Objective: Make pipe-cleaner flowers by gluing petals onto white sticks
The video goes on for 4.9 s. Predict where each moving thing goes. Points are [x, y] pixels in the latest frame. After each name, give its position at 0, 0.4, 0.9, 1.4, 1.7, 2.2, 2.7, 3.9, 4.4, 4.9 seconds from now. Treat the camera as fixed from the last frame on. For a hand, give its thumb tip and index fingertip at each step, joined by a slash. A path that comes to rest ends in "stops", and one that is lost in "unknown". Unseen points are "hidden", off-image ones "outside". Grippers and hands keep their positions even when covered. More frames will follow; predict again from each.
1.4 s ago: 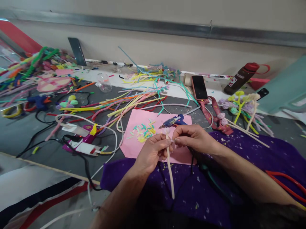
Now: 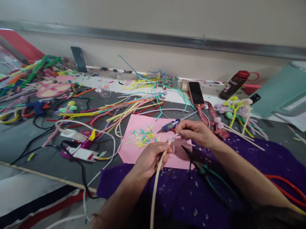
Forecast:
white stick with pink flower head: [156, 181] [153, 183] [152, 183] [152, 184] [153, 184] [152, 185] [151, 183] [163, 165] [162, 164] [166, 165]
left hand: [169, 147]/[171, 152] [169, 148]/[172, 155] [170, 148]/[172, 155] [170, 148]/[172, 154] [170, 148]/[173, 154] [170, 148]/[173, 154] [165, 144]/[168, 151] [165, 141]/[166, 145] [166, 142]/[167, 145] [168, 141]/[166, 148]
right hand: [181, 133]/[178, 135] [178, 137]/[179, 141] [177, 139]/[177, 141] [177, 140]/[177, 144] [178, 140]/[177, 144] [178, 140]/[176, 143] [183, 128]/[177, 128] [177, 139]/[179, 139] [177, 149]/[173, 150] [176, 143]/[175, 146]

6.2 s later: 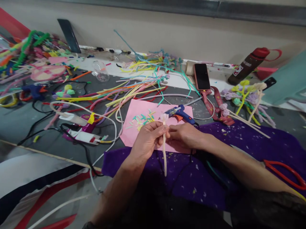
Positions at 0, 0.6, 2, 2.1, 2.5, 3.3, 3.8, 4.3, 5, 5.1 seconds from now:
white stick with pink flower head: [164, 146] [164, 149] [165, 150] [166, 150] [164, 150] [163, 147] [162, 148] [159, 147] [155, 143] [155, 143]
blue hot glue gun: [177, 112] [177, 112] [177, 112] [177, 112] [177, 112] [177, 112] [177, 111] [189, 91] [182, 114] [183, 114]
left hand: [169, 127]/[167, 133] [168, 126]/[166, 133] [169, 127]/[166, 133] [170, 127]/[166, 133] [170, 129]/[166, 134] [166, 125]/[164, 132] [164, 125]/[162, 132] [159, 122]/[159, 130] [154, 120]/[154, 127] [153, 119]/[154, 126]
right hand: [172, 140]/[169, 140] [175, 126]/[171, 126] [172, 128]/[170, 129] [173, 127]/[172, 130] [172, 126]/[172, 129] [189, 106]/[191, 110] [180, 121]/[183, 118] [193, 104]/[188, 105] [184, 129]/[179, 128] [183, 130]/[179, 129]

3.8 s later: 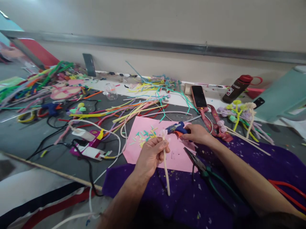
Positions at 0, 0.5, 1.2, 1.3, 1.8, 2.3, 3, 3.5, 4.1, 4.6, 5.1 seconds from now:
white stick with pink flower head: [165, 163] [162, 163] [159, 159] [159, 159] [159, 159] [159, 159] [159, 160] [160, 163] [159, 170] [157, 168] [156, 173]
blue hot glue gun: [178, 128] [188, 113] [184, 132] [185, 132] [183, 134] [182, 134] [182, 135] [183, 121] [175, 131] stops
left hand: [167, 141]/[165, 148] [162, 139]/[162, 146] [158, 136]/[158, 143] [158, 136]/[158, 142] [158, 137]/[158, 142] [158, 137]/[158, 141] [161, 137]/[159, 142] [161, 139]/[160, 145] [170, 146]/[166, 153] [173, 147]/[170, 154] [176, 153]/[174, 162]
right hand: [182, 137]/[184, 134] [192, 122]/[188, 123] [185, 145]/[180, 144] [184, 146]/[181, 145] [184, 150]/[181, 147] [183, 148]/[180, 145] [183, 149]/[182, 149] [184, 129]/[187, 135] [176, 145]/[173, 143] [181, 143]/[181, 146] [181, 145]/[181, 147]

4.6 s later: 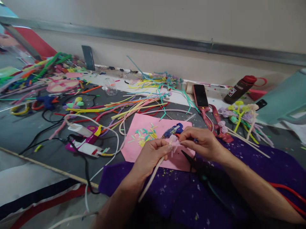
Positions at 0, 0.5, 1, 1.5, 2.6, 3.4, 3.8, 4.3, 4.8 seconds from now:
white stick with pink flower head: [156, 168] [156, 173] [155, 174] [155, 174] [159, 165] [175, 173] [170, 171] [161, 174] [163, 176]
left hand: [173, 146]/[170, 153] [177, 153]/[174, 161] [178, 153]/[176, 161] [177, 152]/[175, 160] [173, 147]/[174, 153] [171, 143]/[176, 142] [171, 143]/[173, 144] [166, 139]/[167, 141] [166, 140]/[167, 143]
right hand: [183, 143]/[182, 146] [182, 145]/[182, 147] [182, 146]/[181, 147] [182, 146]/[181, 147] [188, 128]/[182, 130] [168, 155]/[171, 162] [169, 156]/[173, 164] [192, 131]/[190, 136] [196, 132]/[192, 133]

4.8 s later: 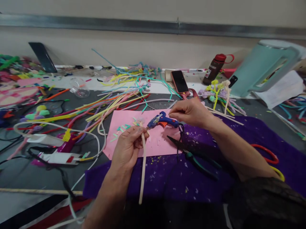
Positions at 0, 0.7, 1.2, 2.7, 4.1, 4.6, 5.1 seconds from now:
small pink pipe-cleaner petal: hidden hidden [177, 132] [150, 129] stops
left hand: [143, 129]/[145, 132] [145, 131]/[147, 134] [146, 132]/[147, 134] [148, 132]/[149, 138] [148, 131]/[149, 139] [149, 133]/[151, 137] [152, 133]/[153, 136]
right hand: [172, 115]/[170, 117] [181, 129]/[182, 130] [180, 130]/[178, 132] [155, 126]/[155, 131] [155, 125]/[154, 130] [151, 137]/[149, 131] [150, 133]/[151, 132]

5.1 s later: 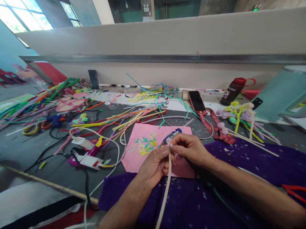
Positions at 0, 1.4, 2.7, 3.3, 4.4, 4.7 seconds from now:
white stick with pink flower head: [168, 183] [167, 186] [166, 187] [163, 184] [158, 182] [154, 178]
blue hot glue gun: [174, 134] [174, 134] [174, 134] [174, 134] [185, 120] [179, 126]
left hand: [172, 149]/[172, 153] [171, 148]/[169, 155] [171, 149]/[172, 154] [166, 146]/[165, 151] [156, 143]/[157, 148] [149, 140]/[150, 145]
right hand: [171, 149]/[171, 148] [172, 147]/[172, 151] [176, 144]/[177, 152] [190, 132]/[187, 135] [190, 134]/[184, 129] [188, 136]/[187, 136]

